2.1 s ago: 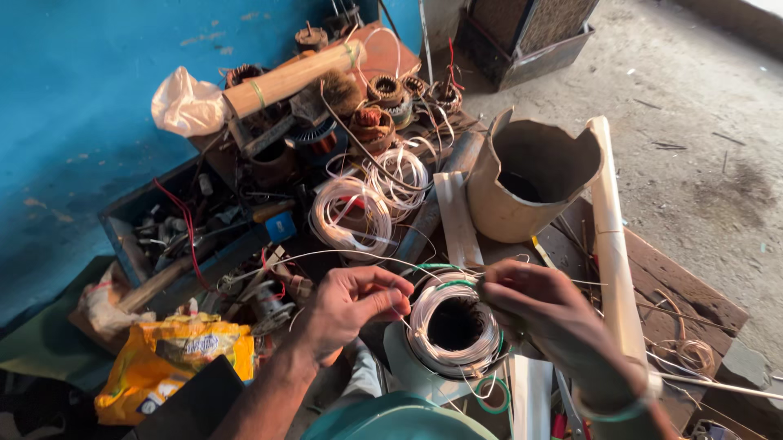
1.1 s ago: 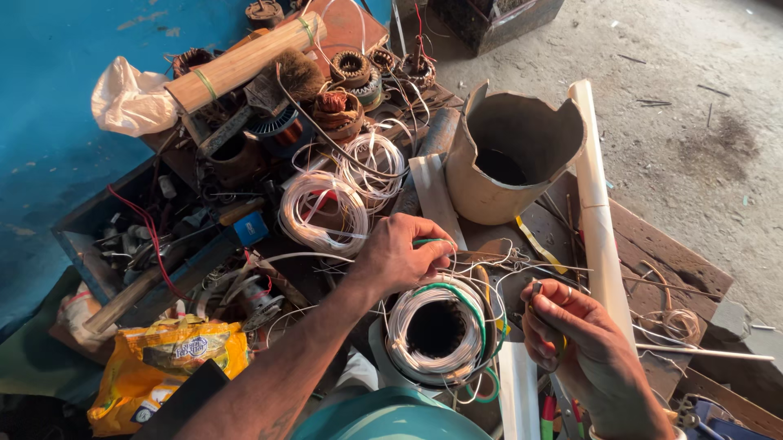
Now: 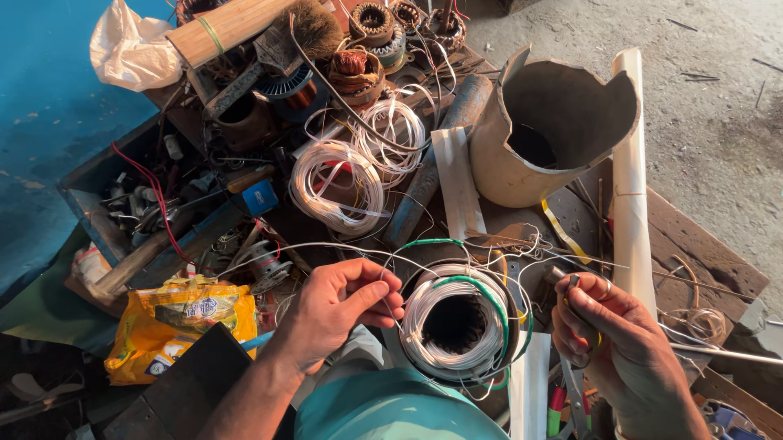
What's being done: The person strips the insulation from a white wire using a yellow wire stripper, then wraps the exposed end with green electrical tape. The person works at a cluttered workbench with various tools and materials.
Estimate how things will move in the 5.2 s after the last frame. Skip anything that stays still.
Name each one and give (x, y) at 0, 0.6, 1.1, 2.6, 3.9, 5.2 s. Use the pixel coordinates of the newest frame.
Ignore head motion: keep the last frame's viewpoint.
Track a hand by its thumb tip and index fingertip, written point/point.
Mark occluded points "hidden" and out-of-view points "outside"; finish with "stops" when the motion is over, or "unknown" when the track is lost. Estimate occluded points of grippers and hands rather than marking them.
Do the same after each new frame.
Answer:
black tape strip with yellow backing: (582, 313) (535, 282) hidden (518, 249) (578, 272) (449, 346)
thin white lead wire: (394, 318) hidden hidden (418, 290) (414, 300) (422, 324)
green insulated wire: (431, 242) (431, 242) hidden (482, 273) (468, 287) (463, 336)
left hand: (384, 283)/(397, 287) (448, 299)/(455, 261) (483, 329)/(469, 286) (419, 297)/(410, 297) (411, 303)/(406, 303) (421, 332)/(441, 320)
right hand: (579, 295)/(562, 291) (543, 259)/(529, 258) (522, 295)/(514, 287) (527, 237)/(514, 226) (590, 255)/(569, 245) (458, 333)/(452, 341)

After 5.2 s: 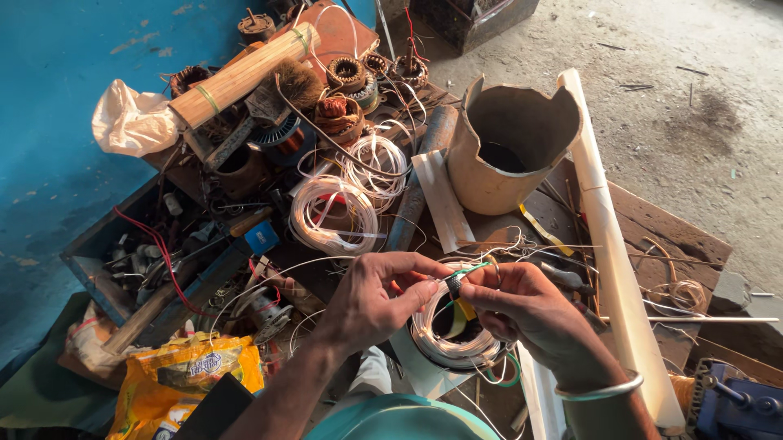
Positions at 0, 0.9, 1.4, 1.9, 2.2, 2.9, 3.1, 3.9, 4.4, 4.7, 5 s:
black tape strip with yellow backing: (461, 302) (468, 329) (446, 318) (428, 308) (450, 238) (456, 300) (445, 317) (444, 293) (442, 299) (440, 302) (466, 239)
thin white lead wire: (436, 282) (443, 289) (430, 289) (419, 289) (444, 286) (431, 281) (428, 278) (428, 278) (432, 276) (437, 275) (442, 278)
green insulated wire: (472, 268) (502, 309) (479, 296) (465, 304) (468, 294) (459, 284) (460, 285) (464, 287) (461, 283) hidden hidden
left hand: (436, 287)/(451, 277) (444, 295)/(446, 286) (439, 283)/(431, 281) (423, 273)/(421, 295) (435, 288)/(433, 303) (428, 272)/(426, 295) (425, 272)/(430, 287) (428, 260)/(424, 287) (438, 285)/(438, 268) (433, 270)/(428, 287) (430, 279)/(431, 296)
right hand: (467, 288)/(463, 298) (463, 305)/(461, 290) (429, 267)/(431, 275) (434, 301)/(438, 287) (445, 252)/(448, 261) (448, 292)/(441, 276) (440, 303)/(438, 293) (449, 282)/(445, 269) (425, 251)/(442, 271) (445, 277)/(442, 262) (446, 246)/(453, 251)

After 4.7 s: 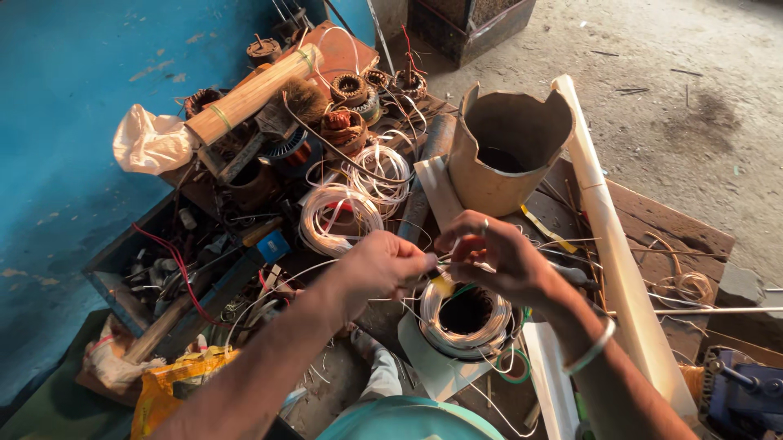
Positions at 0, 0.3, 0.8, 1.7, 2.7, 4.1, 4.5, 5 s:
black tape strip with yellow backing: (442, 282) (463, 225) (447, 278) hidden (433, 266) (449, 209) (440, 264) (450, 209)
green insulated wire: hidden hidden hidden (476, 278) (451, 256) stops
left hand: (433, 256)/(430, 273) (431, 264)/(434, 280) (439, 261)/(431, 278) (434, 252)/(431, 246) (434, 247)/(424, 253) (432, 255)/(429, 265) (431, 250)/(423, 256) (438, 258)/(428, 255)
right hand: (445, 259)/(441, 246) (444, 233)/(452, 238) (445, 264)/(431, 239) (427, 243)/(433, 256) (438, 234)/(433, 235) (436, 226)/(446, 242) (441, 239)/(433, 229) (432, 231)/(453, 243)

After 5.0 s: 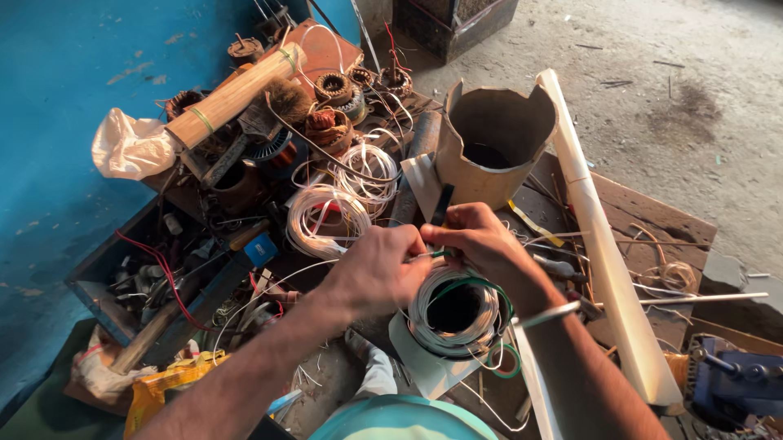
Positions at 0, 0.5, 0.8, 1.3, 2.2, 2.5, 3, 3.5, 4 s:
black tape strip with yellow backing: (442, 208) (431, 245) (439, 216) (425, 246) (428, 243) (423, 233) (431, 245) (429, 209) (416, 238)
thin white lead wire: (426, 255) (417, 265) (429, 257) (414, 264) stops
left hand: (430, 258)/(420, 255) (426, 240)/(416, 254) (429, 259)/(416, 262) (420, 244)/(423, 262) (425, 248)/(421, 261) (409, 240)/(398, 248) (416, 239)/(416, 249) (433, 250)/(421, 243) (414, 238)/(398, 243)
right hand: (424, 230)/(445, 242) (438, 265)/(430, 235) (426, 228)/(434, 243) (435, 260)/(427, 234) (442, 255)/(435, 228) (443, 234)/(442, 231) (431, 256)/(435, 239) (424, 234)/(436, 240) (422, 265)/(428, 239)

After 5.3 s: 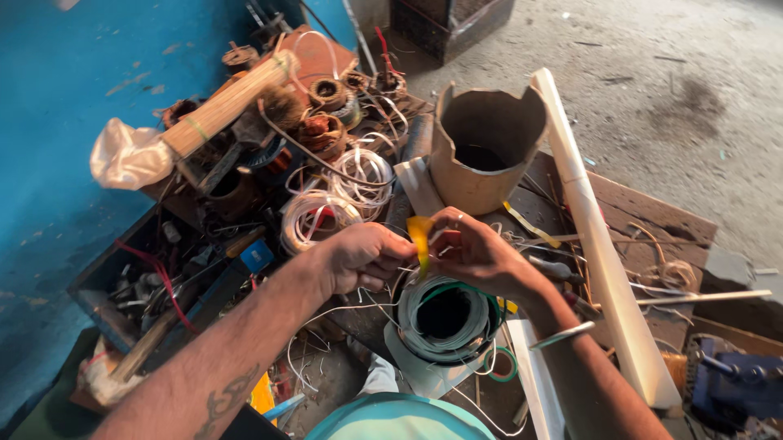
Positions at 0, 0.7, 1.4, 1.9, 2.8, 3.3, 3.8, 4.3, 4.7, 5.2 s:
black tape strip with yellow backing: (420, 241) (435, 224) (449, 209) (443, 212) (433, 218) (464, 235) (449, 251) (434, 266) (438, 222) (424, 268)
left hand: (415, 245)/(407, 256) (423, 248)/(412, 234) (415, 251)/(421, 263) (439, 250)/(425, 251) (427, 255)/(419, 250) (415, 249)/(419, 263) (434, 264)/(423, 259) (414, 244)/(410, 258) (429, 255)/(415, 248) (412, 256)/(410, 267)
right hand: (427, 267)/(422, 235) (418, 240)/(428, 248) (432, 233)/(434, 231) (437, 236)/(425, 223) (429, 240)/(435, 248) (433, 251)/(438, 244) (426, 242)/(422, 245) (433, 268)/(438, 252) (432, 243)/(440, 251) (439, 254)/(431, 232)

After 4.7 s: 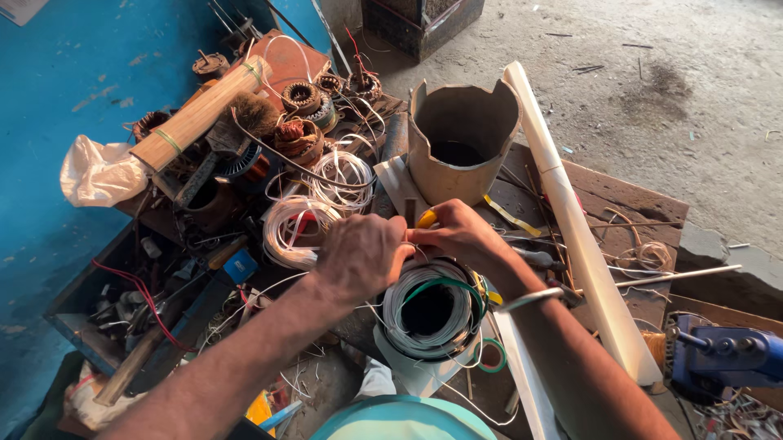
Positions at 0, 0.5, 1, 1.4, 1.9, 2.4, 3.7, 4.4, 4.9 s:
black tape strip with yellow backing: (420, 216) (406, 262) (405, 234) (415, 208) (419, 228) (424, 249) (413, 227) (384, 275) (358, 220)
thin white lead wire: (389, 265) (388, 263) (379, 280) (383, 265) (357, 260) hidden hidden (354, 287) (352, 283)
left hand: (410, 249)/(397, 243) (395, 251)/(393, 262) (387, 247)/(394, 224) (429, 209)/(407, 201) (402, 224)/(397, 244) (408, 259)/(412, 238) (397, 227)/(398, 224) (382, 252)/(395, 226) (382, 216)/(376, 227)
right hand: (414, 238)/(423, 245) (420, 248)/(411, 227) (411, 253)/(413, 248) (413, 253)/(413, 247) (410, 253)/(406, 243) (421, 251)/(409, 248) (413, 251)/(404, 252) (402, 258)/(392, 254) (406, 252)/(398, 250)

